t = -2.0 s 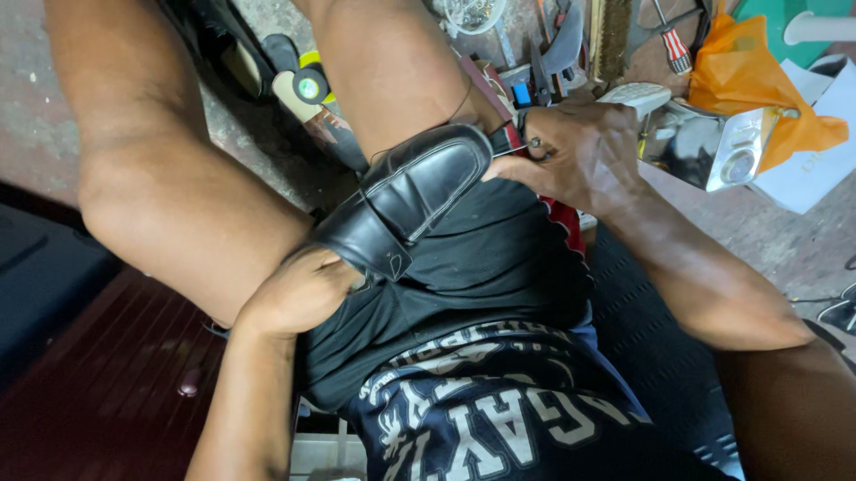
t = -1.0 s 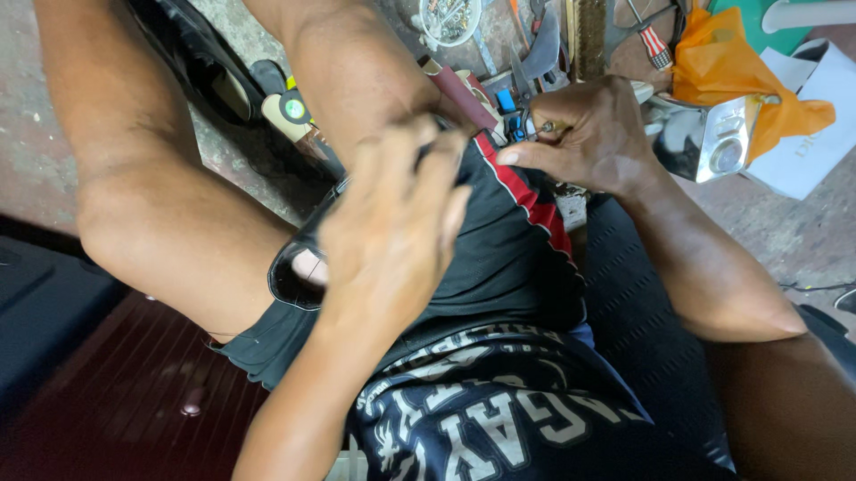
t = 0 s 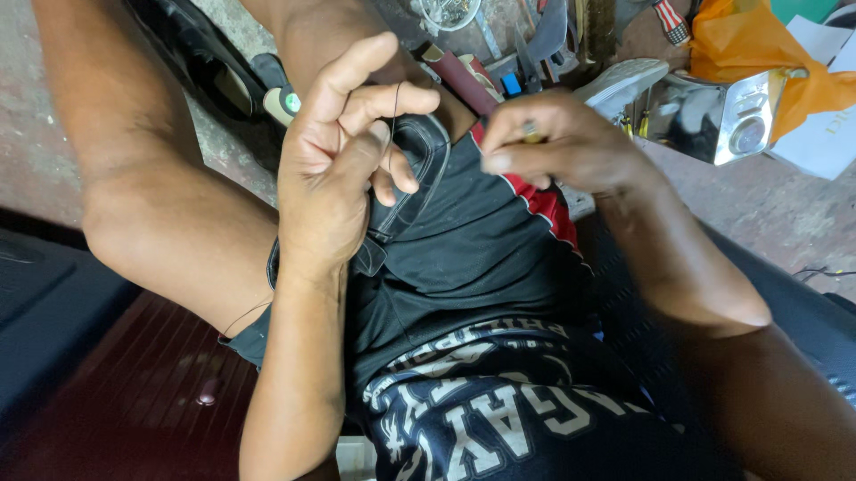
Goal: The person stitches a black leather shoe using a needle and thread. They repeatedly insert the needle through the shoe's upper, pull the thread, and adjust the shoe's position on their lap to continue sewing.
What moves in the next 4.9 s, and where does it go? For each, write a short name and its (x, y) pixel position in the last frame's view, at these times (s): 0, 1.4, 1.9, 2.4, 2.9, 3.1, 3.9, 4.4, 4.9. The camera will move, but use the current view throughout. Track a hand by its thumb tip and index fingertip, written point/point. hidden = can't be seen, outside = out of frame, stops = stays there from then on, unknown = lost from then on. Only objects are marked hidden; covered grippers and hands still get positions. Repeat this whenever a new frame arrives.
black leather shoe: (374, 207) (369, 192) (374, 196) (377, 200) (342, 206) (346, 205) (339, 204) (339, 206) (367, 177)
brass-handled stitching awl: (531, 131) (529, 64) (547, 74) (565, 86) (585, 98) (533, 127) hidden hidden (603, 93)
thin black thread: (396, 110) (353, 94) (361, 97) (381, 97) (457, 120) (471, 140) (490, 223) (491, 212) (240, 311)
left hand: (376, 127)/(379, 46) (342, 122)/(348, 67) (350, 124)/(355, 68) (385, 124)/(380, 57) (484, 197)/(443, 61) (492, 218)/(447, 68) (498, 222)/(431, 57) (497, 226)/(419, 48) (382, 212)/(365, 142)
right hand: (481, 160)/(482, 160) (484, 43)/(475, 3) unknown

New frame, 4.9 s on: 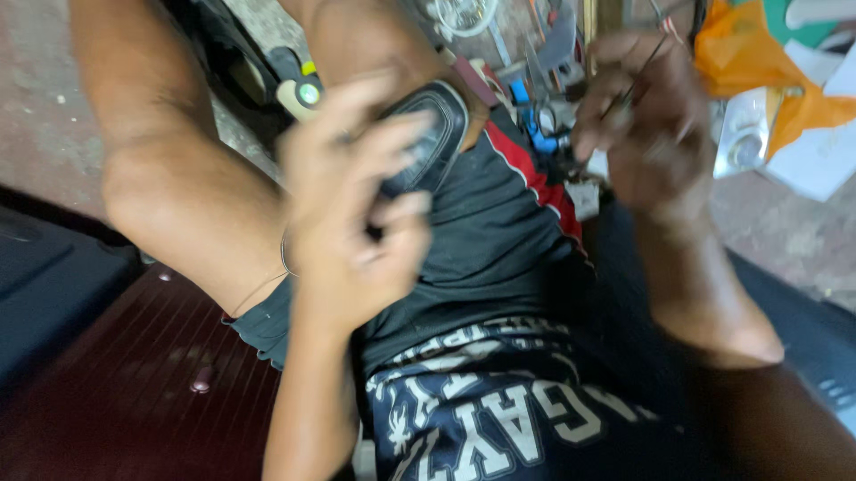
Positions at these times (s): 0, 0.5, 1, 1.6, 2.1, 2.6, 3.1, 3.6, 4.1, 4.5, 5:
black leather shoe: (395, 160) (384, 176) (387, 173) (376, 190) (385, 172) (381, 164) (384, 165) (389, 163) (384, 166) stops
brass-handled stitching awl: (626, 94) (498, 98) (499, 98) (478, 120) (483, 105) (498, 123) (494, 111) (522, 100) (479, 97) (476, 98) (534, 105)
thin black thread: (261, 287) (297, 277) (298, 258) (296, 270) (218, 290) (240, 265) (251, 261) (243, 268) (246, 266) (232, 273) (248, 228)
left hand: (405, 198)/(397, 124) (241, 333)/(239, 380) (185, 316)/(185, 301) (280, 265)/(274, 318) (297, 275)/(288, 244) (340, 225)/(332, 248) (336, 225)/(324, 261) (324, 226)/(321, 273) (337, 226)/(331, 232) (331, 226)/(325, 250) (484, 129)/(414, 55)
right hand: (594, 122)/(591, 60) (444, 129)/(450, 75) (445, 127)/(457, 82) (433, 137)/(443, 86) (433, 131)/(446, 84) (454, 158)/(457, 54) (445, 151)/(438, 56) (461, 153)/(453, 62) (419, 125)/(426, 82) (418, 121)/(421, 86) (538, 59)/(528, 78)

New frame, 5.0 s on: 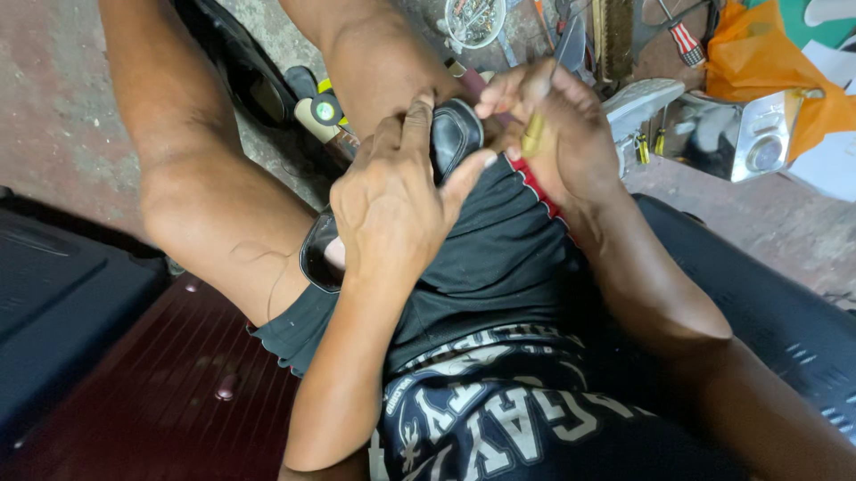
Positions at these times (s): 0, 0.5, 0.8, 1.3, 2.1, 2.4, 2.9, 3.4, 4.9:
black leather shoe: (391, 194) (390, 196) (402, 191) (397, 198) (308, 326) (305, 344) (320, 337) (392, 288) (409, 238)
brass-handled stitching awl: (535, 127) (495, 62) (492, 89) (486, 82) hidden hidden (377, 368) (451, 302) (529, 228)
thin black thread: (267, 265) (267, 265) (274, 266) (281, 267) (352, 239) (375, 229) (301, 232) stops
left hand: (486, 154)/(417, 87) (480, 156)/(422, 102) (344, 216)/(316, 183) (240, 299)/(225, 310) (359, 367)/(323, 265) (327, 391)/(322, 282) (372, 359)/(318, 292) (445, 318)/(393, 223) (532, 246)/(513, 173)
right hand: (538, 84)/(529, 101) (477, 40)/(482, 67) (421, 114)/(482, 99) (418, 110)/(471, 97) (521, 108)/(481, 109) (464, 220)/(440, 188) (392, 358)/(335, 352) (493, 311)/(443, 294) (542, 229)/(541, 224)

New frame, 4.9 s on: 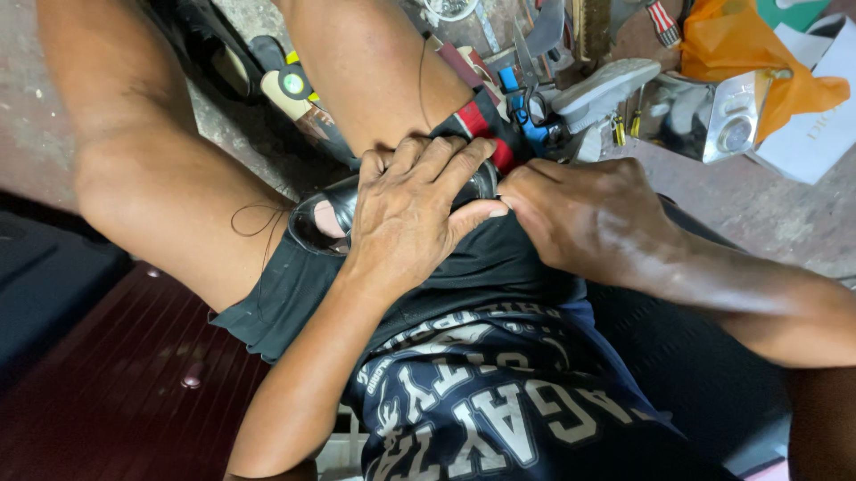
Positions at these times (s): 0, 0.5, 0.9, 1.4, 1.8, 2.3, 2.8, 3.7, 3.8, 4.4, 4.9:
black leather shoe: (381, 207) (399, 202) (418, 197) (386, 210) (389, 208) (390, 213) (388, 213) (375, 209) (368, 212) (405, 191) (402, 189)
brass-handled stitching awl: (506, 198) (570, 193) (585, 186) (538, 192) (526, 195) (512, 199) (512, 208) hidden hidden (539, 161) (526, 162)
thin black thread: (258, 220) (258, 220) (258, 220) (258, 220) (258, 220) (258, 220) (258, 220) (258, 220) (258, 220) (258, 220) (219, 231)
left hand: (509, 213)/(489, 138) (324, 209)/(343, 231) (362, 172)/(408, 169) (360, 221)/(396, 182) (353, 208)/(401, 178) (346, 217)/(400, 183) (361, 234)/(394, 194) (388, 253)/(362, 253) (371, 279)/(341, 261) (202, 272)/(145, 251) (170, 288)/(152, 285)
right hand: (518, 199)/(518, 194) (538, 204)/(518, 198) (554, 187)/(534, 190) (517, 192)/(497, 190) (523, 193)/(503, 193) (496, 215)/(530, 207) (519, 203)/(515, 201) (497, 188)/(504, 187) (499, 187)/(504, 186) (518, 173)/(519, 176) (510, 173)/(507, 173)

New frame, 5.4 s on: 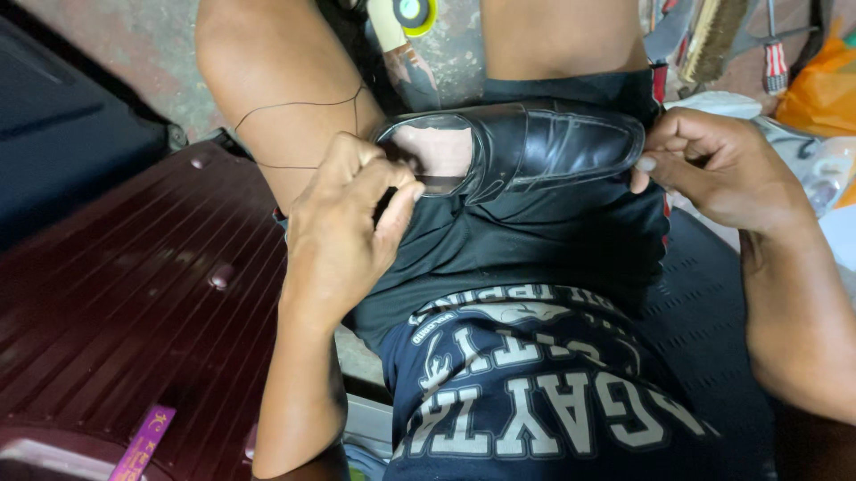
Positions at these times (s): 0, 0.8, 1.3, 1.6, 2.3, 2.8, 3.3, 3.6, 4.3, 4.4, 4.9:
black leather shoe: (508, 150) (518, 145) (511, 151) (502, 154) (493, 149) (486, 153) (487, 154) (491, 154) (488, 153) (490, 152) (527, 134)
brass-handled stitching awl: (671, 156) (694, 174) (702, 166) (693, 167) (662, 146) (644, 156) (647, 169) (646, 163) (674, 156) (670, 156) (647, 156)
thin black thread: (274, 120) (327, 117) (331, 124) (350, 130) hidden hidden hidden hidden hidden (322, 148) (319, 133)
left hand: (418, 191)/(404, 183) (467, 156)/(467, 151) (465, 164)/(470, 178) (465, 176)/(459, 190) (440, 181)/(447, 180) (446, 181)/(449, 185) (454, 180)/(441, 186) (466, 171)/(482, 151) (424, 192)/(444, 181) (425, 199)/(446, 186) (446, 173)/(439, 144)
right hand: (627, 158)/(629, 158) (651, 173)/(640, 162) (667, 165)/(674, 168) (658, 166)/(672, 170) (622, 151)/(652, 134) (615, 161)/(639, 149) (614, 167)/(637, 159) (632, 172)/(649, 154) (616, 166)/(673, 160) (614, 166)/(672, 164) (624, 171)/(671, 159)

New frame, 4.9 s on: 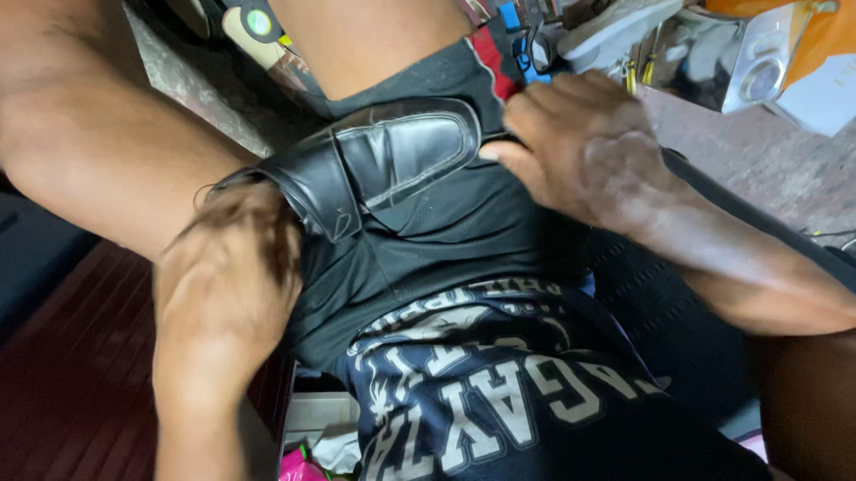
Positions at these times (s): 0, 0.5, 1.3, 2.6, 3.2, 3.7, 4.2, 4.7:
black leather shoe: (358, 163) (359, 156) (343, 170) (333, 159) (342, 175) (341, 175) (332, 172) (356, 148)
brass-handled stitching awl: (503, 135) (496, 129) hidden (673, 116) hidden hidden hidden (522, 105)
thin black thread: (205, 194) (215, 223) (229, 263) (569, 127) (521, 203) (519, 185) (217, 267) (264, 208)
left hand: (285, 232)/(268, 206) (275, 191)/(270, 171) (519, 156)/(508, 120) (503, 173)/(512, 63) (520, 210)/(507, 76) (524, 188)/(491, 48) (468, 188)/(470, 120) (291, 228)/(276, 215)
right hand: (485, 156)/(528, 131) (485, 149)/(529, 135) (531, 140)/(555, 128) (591, 143)/(595, 138) unknown

